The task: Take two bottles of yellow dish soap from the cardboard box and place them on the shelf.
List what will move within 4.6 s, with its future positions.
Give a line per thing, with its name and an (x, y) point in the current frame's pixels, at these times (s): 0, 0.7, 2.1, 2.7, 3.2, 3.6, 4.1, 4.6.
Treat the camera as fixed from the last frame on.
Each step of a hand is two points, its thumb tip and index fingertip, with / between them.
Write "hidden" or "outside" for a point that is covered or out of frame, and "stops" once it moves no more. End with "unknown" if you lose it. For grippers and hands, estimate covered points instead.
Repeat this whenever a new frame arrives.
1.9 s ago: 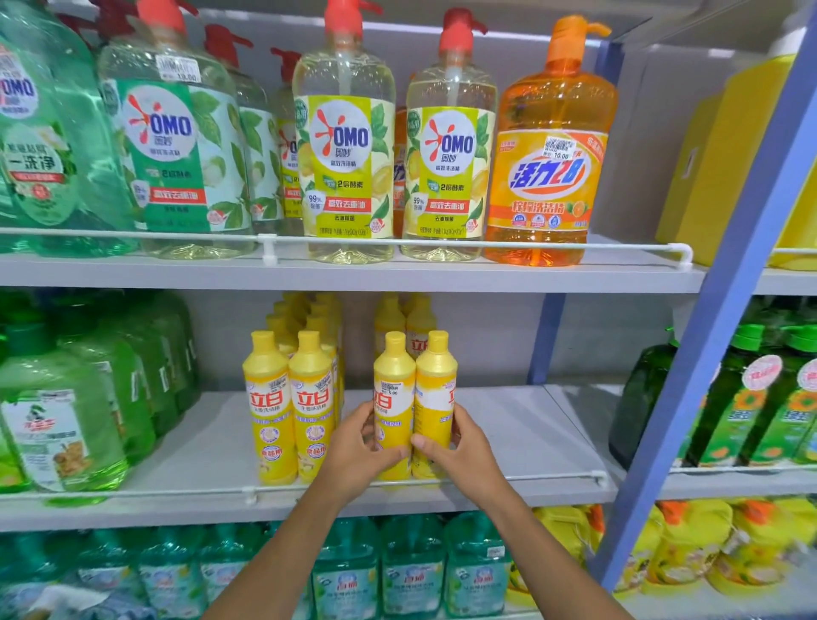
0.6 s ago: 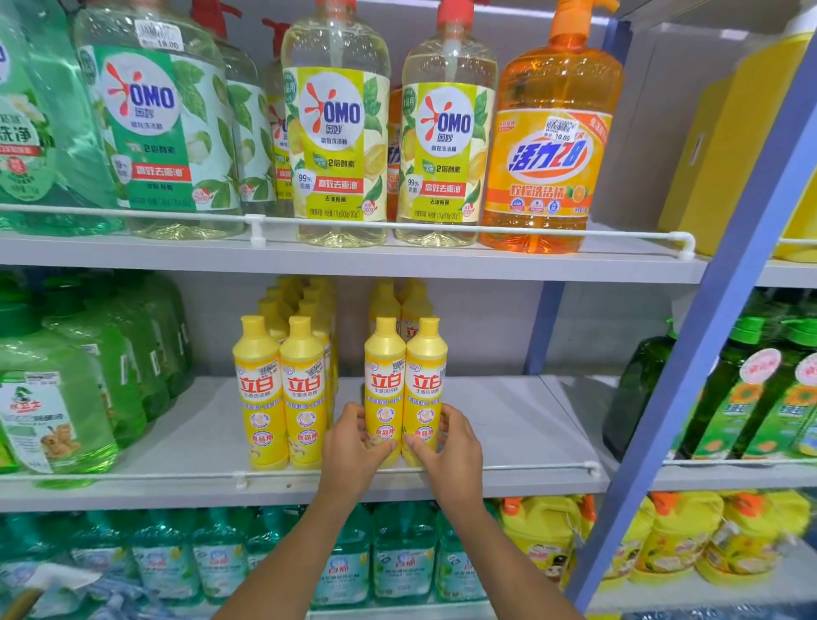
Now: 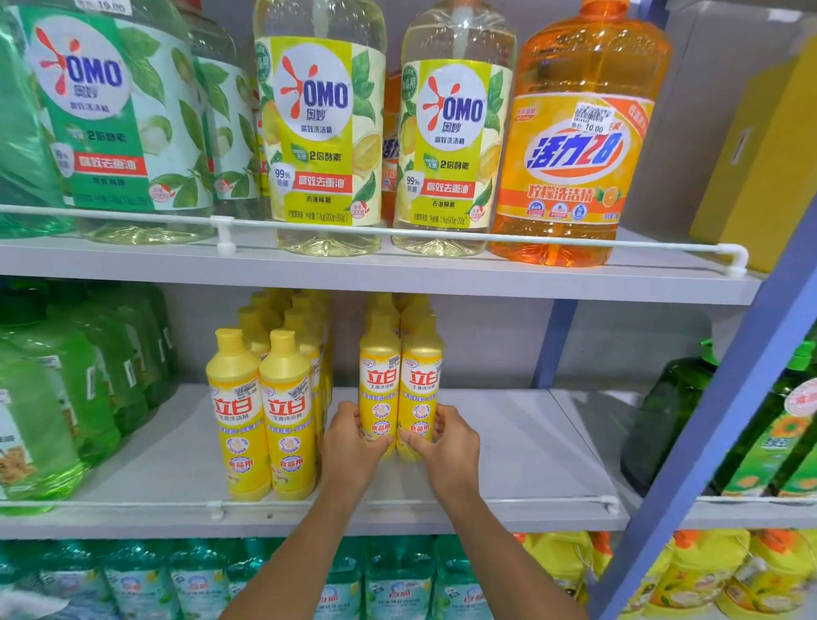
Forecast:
yellow dish soap bottle: (379, 389) (380, 369) (381, 368) (374, 375) stops
yellow dish soap bottle: (419, 389) (417, 370) (418, 367) (413, 376) stops
left hand: (394, 435)/(369, 418) (397, 419)/(371, 402) (396, 419)/(373, 398) (372, 581)/(348, 510) outside outside outside outside
right hand: (399, 428)/(424, 408) (402, 415)/(422, 398) (399, 412)/(420, 400) (405, 569)/(430, 498) outside outside outside outside

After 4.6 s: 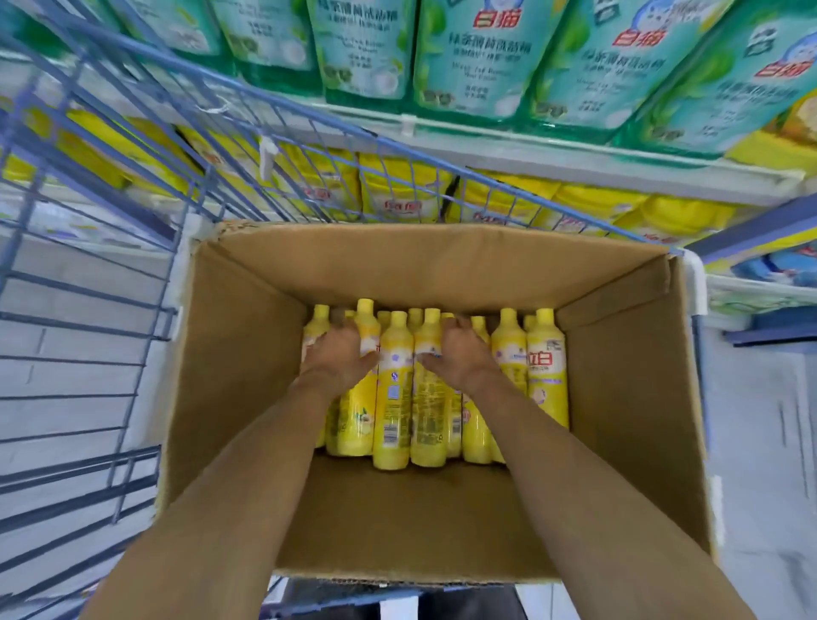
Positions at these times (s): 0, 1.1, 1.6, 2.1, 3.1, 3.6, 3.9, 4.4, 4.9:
yellow dish soap bottle: (360, 381) (363, 389) (469, 232) hidden hidden hidden hidden hidden hidden
yellow dish soap bottle: (430, 389) (438, 390) (616, 286) hidden hidden hidden hidden hidden hidden
left hand: (379, 354)/(349, 326) (389, 421)/(361, 376) (529, 361)/(472, 161) unknown
right hand: (419, 357)/(446, 334) (419, 401)/(446, 366) (564, 329)/(648, 208) unknown

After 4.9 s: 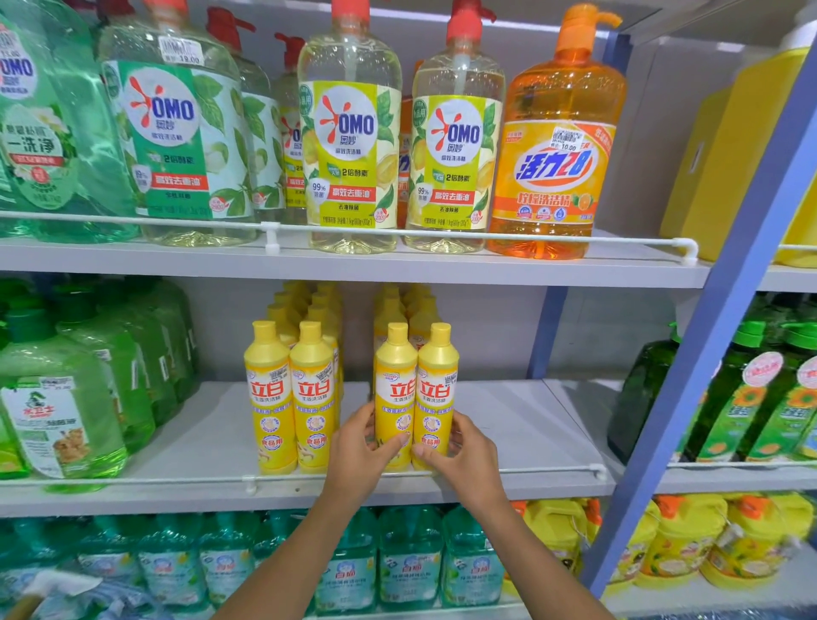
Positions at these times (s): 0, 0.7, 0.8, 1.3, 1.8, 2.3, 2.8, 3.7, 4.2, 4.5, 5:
yellow dish soap bottle: (394, 396) (396, 390) (395, 389) (391, 376) (391, 378) (393, 378) (386, 377) stops
yellow dish soap bottle: (434, 396) (433, 391) (432, 389) (426, 377) stops
left hand: (409, 437)/(390, 403) (410, 429)/(387, 409) (410, 427)/(389, 408) (405, 413)/(381, 397) (403, 417)/(380, 398) (403, 420)/(382, 400) (400, 517)/(380, 466) outside outside outside outside
right hand: (414, 448)/(434, 414) (416, 431)/(438, 412) (416, 427)/(437, 411) (410, 417)/(428, 401) (411, 417)/(427, 401) (413, 418)/(427, 407) (417, 494)/(436, 453) outside outside outside outside

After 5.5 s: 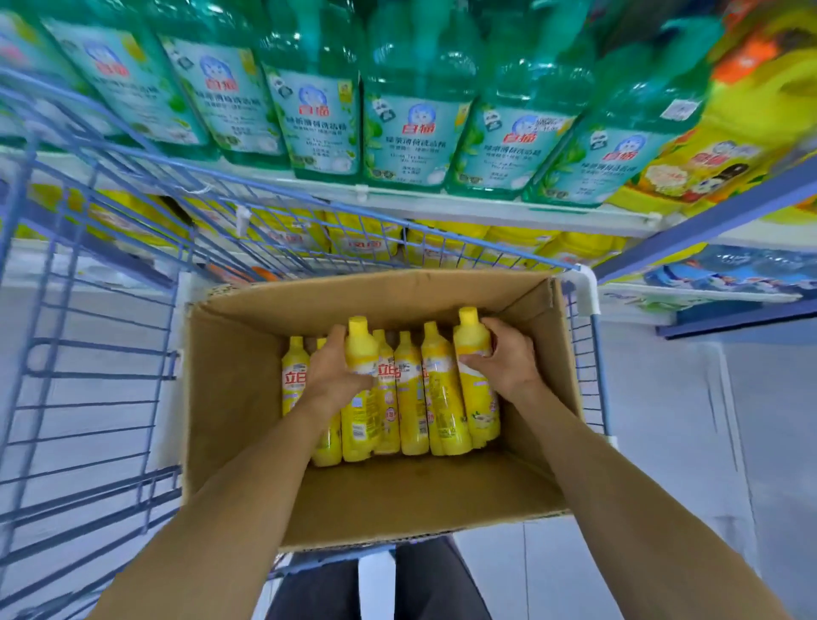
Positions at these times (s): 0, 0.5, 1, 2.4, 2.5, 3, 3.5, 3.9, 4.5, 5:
yellow dish soap bottle: (360, 389) (406, 205) hidden hidden hidden hidden hidden hidden hidden hidden
yellow dish soap bottle: (477, 376) (504, 211) hidden hidden hidden hidden hidden hidden hidden hidden
left hand: (381, 381)/(354, 335) (437, 214)/(409, 66) unknown
right hand: (457, 357)/(476, 323) (482, 176)/(538, 73) unknown

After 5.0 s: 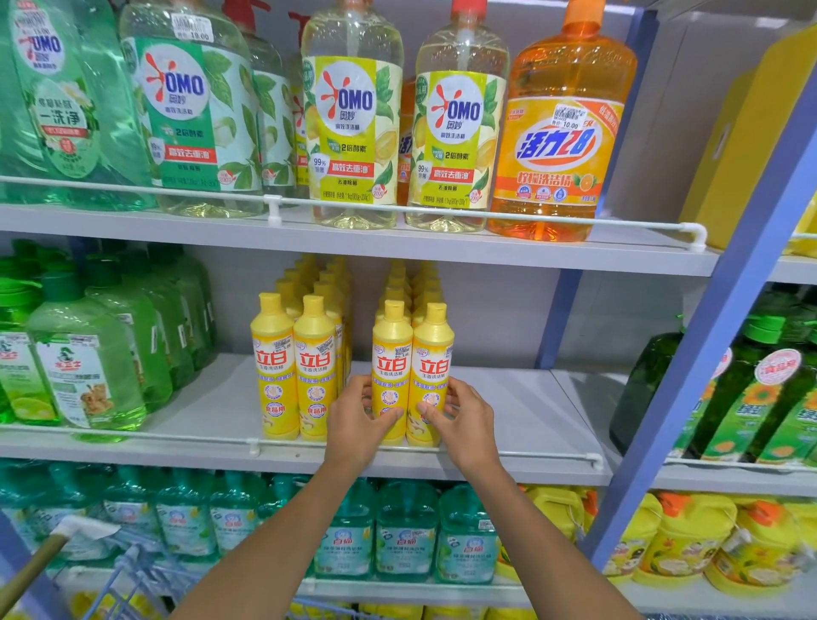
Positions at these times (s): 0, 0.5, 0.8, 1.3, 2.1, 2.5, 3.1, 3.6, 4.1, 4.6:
left hand: (405, 412)/(380, 382) (399, 410)/(362, 383) (365, 542)/(344, 472) outside outside outside outside outside outside (295, 548)/(300, 530)
right hand: (418, 405)/(437, 379) (426, 411)/(449, 396) (413, 510)/(442, 462) outside outside outside outside outside outside (342, 601)/(368, 566)

